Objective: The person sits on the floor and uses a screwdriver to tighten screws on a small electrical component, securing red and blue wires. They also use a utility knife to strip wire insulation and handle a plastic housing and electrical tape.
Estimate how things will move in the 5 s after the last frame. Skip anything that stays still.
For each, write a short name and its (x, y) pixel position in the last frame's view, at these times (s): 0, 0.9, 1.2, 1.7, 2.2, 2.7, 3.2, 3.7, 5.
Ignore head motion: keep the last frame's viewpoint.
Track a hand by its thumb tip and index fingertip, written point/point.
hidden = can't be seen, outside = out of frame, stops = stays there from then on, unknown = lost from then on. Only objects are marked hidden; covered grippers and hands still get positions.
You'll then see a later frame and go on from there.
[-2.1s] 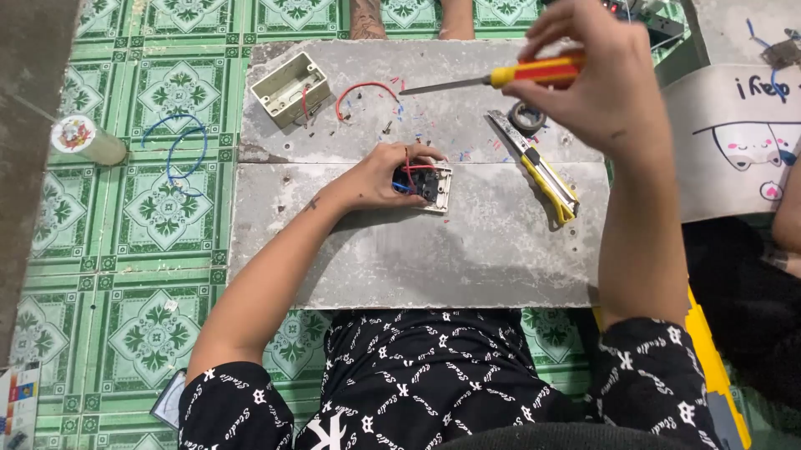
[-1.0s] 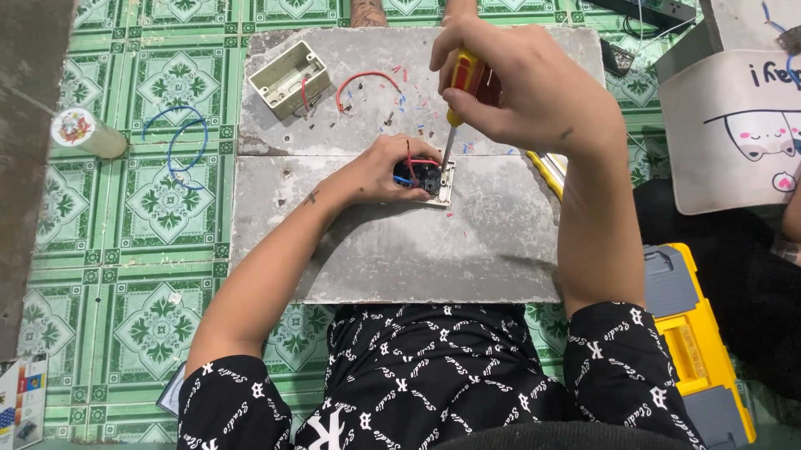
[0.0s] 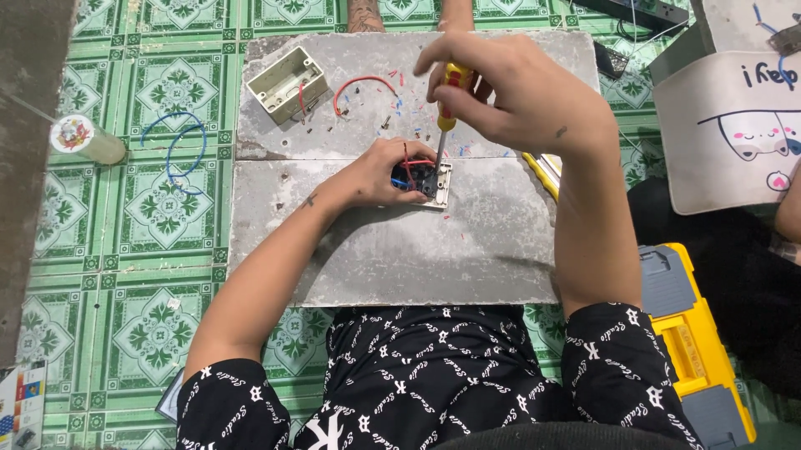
screwdriver with yellow and red handle: (447, 120) (456, 120) (458, 118) (458, 121) (466, 113) (465, 114) (464, 110) (463, 122) (457, 121)
right hand: (435, 89)/(422, 75) (459, 95)/(430, 44) (470, 88)/(437, 40) (463, 100)/(431, 40) (462, 83)/(443, 35) (467, 88)/(434, 34) (471, 75)/(449, 33) (467, 92)/(442, 56) (458, 98)/(423, 40)

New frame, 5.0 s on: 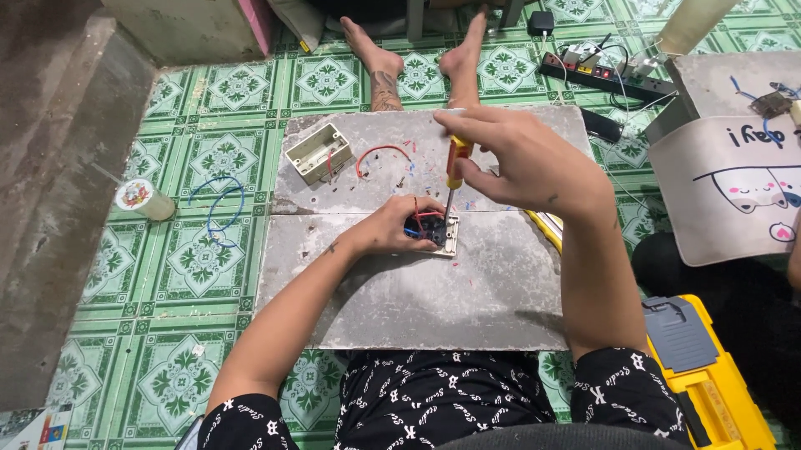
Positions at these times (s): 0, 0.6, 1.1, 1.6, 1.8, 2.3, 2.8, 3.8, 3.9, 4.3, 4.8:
screwdriver with yellow and red handle: (454, 180) (454, 183) (464, 181) (478, 143) (468, 170) (459, 175) stops
left hand: (434, 251)/(446, 214) (434, 252)/(446, 215) (436, 253)/(448, 212) (433, 248)/(446, 190) (435, 249)/(448, 189) (419, 232)/(425, 166) (415, 224)/(430, 179) (423, 199)/(421, 194) (425, 205)/(421, 207) (427, 208)/(426, 204) (426, 207)/(426, 202)
right hand: (456, 163)/(426, 121) (458, 168)/(429, 124) (469, 170)/(445, 136) (480, 150)/(498, 138) (477, 198)/(481, 189) (447, 212)/(434, 200) (440, 213)/(432, 209) (441, 207)/(438, 205) stops

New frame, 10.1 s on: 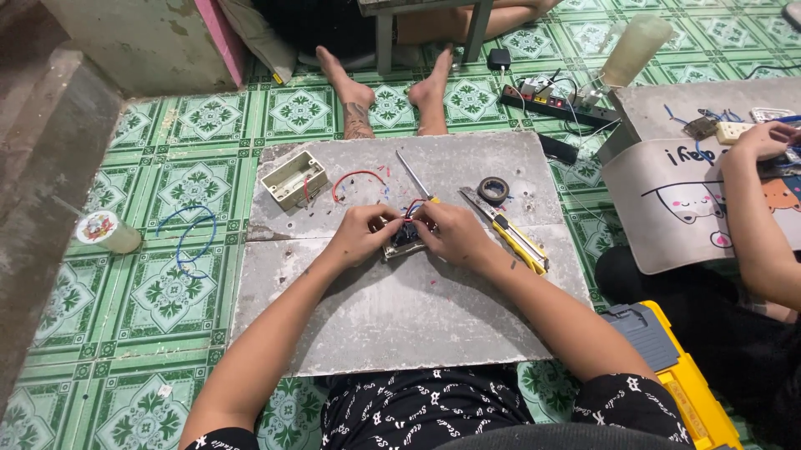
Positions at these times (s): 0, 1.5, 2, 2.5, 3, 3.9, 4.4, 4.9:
left hand: (399, 221)/(403, 218) (398, 246)/(401, 233) (396, 241)/(395, 236) (395, 241)/(398, 234) (402, 250)/(408, 224) (404, 237)/(400, 217) (404, 237)/(403, 209) (406, 245)/(410, 208)
right hand: (417, 224)/(417, 219) (416, 238)/(408, 230) (413, 242)/(404, 236) (414, 238)/(404, 236) (412, 236)/(403, 236) (414, 247)/(398, 219) (410, 233)/(398, 222) (415, 229)/(396, 223)

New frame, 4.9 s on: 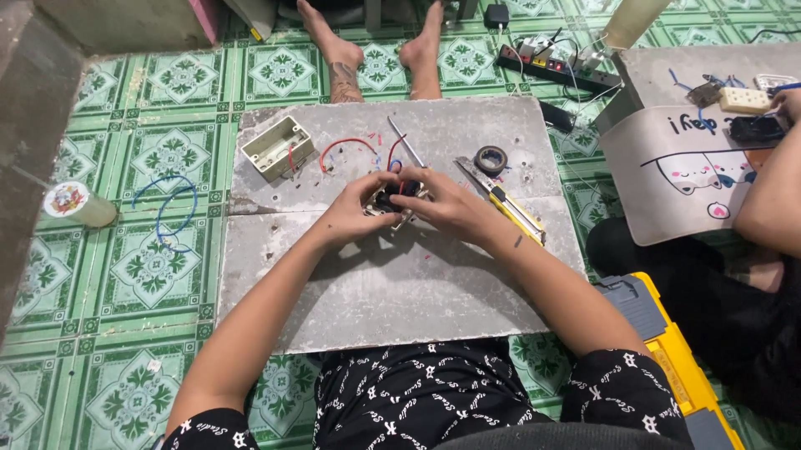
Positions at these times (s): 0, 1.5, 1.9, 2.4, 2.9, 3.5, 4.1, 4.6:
socket plate with red and blue wires: (393, 200) (365, 154) (370, 156) (376, 166) (377, 167) (378, 166) (379, 172) (383, 175)
left hand: (400, 220)/(404, 181) (371, 169)/(348, 123) (368, 169)/(347, 128) (379, 178)/(361, 132) (377, 175)/(364, 134) (373, 169)/(367, 138) (375, 168)/(372, 146) (378, 169)/(375, 145)
right hand: (409, 204)/(389, 198) (425, 186)/(412, 147) (413, 188)/(408, 181) (407, 188)/(392, 175) (409, 186)/(407, 186) (414, 191)/(411, 187) (419, 197)/(413, 192) (418, 187)/(411, 183)

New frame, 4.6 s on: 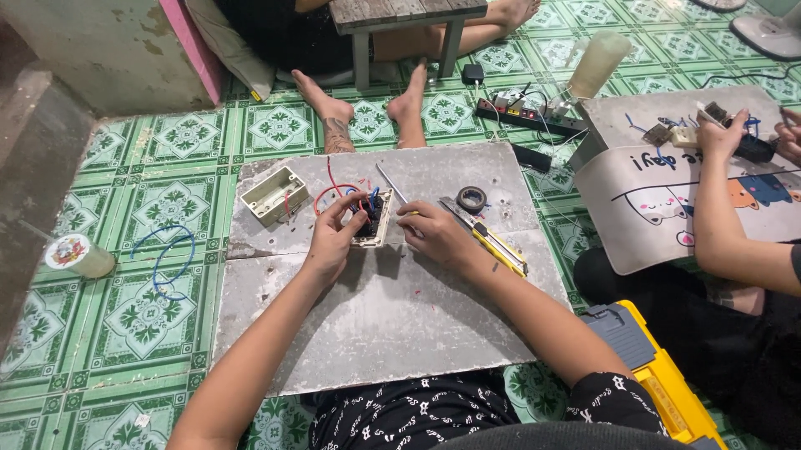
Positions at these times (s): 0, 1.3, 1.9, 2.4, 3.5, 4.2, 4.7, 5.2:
socket plate with red and blue wires: (372, 216) (366, 208) (379, 221) (376, 234) (382, 230) stops
left hand: (367, 211)/(363, 190) (371, 219)/(368, 197) (382, 260)/(385, 194) (359, 227)/(386, 205) (352, 229)/(380, 200) (358, 228)/(380, 200) (368, 230)/(381, 201) (368, 228)/(380, 199)
right hand: (405, 226)/(397, 223) (384, 244)/(378, 239) (396, 233)/(390, 232) (395, 242)/(389, 242) (401, 228)/(401, 222) stops

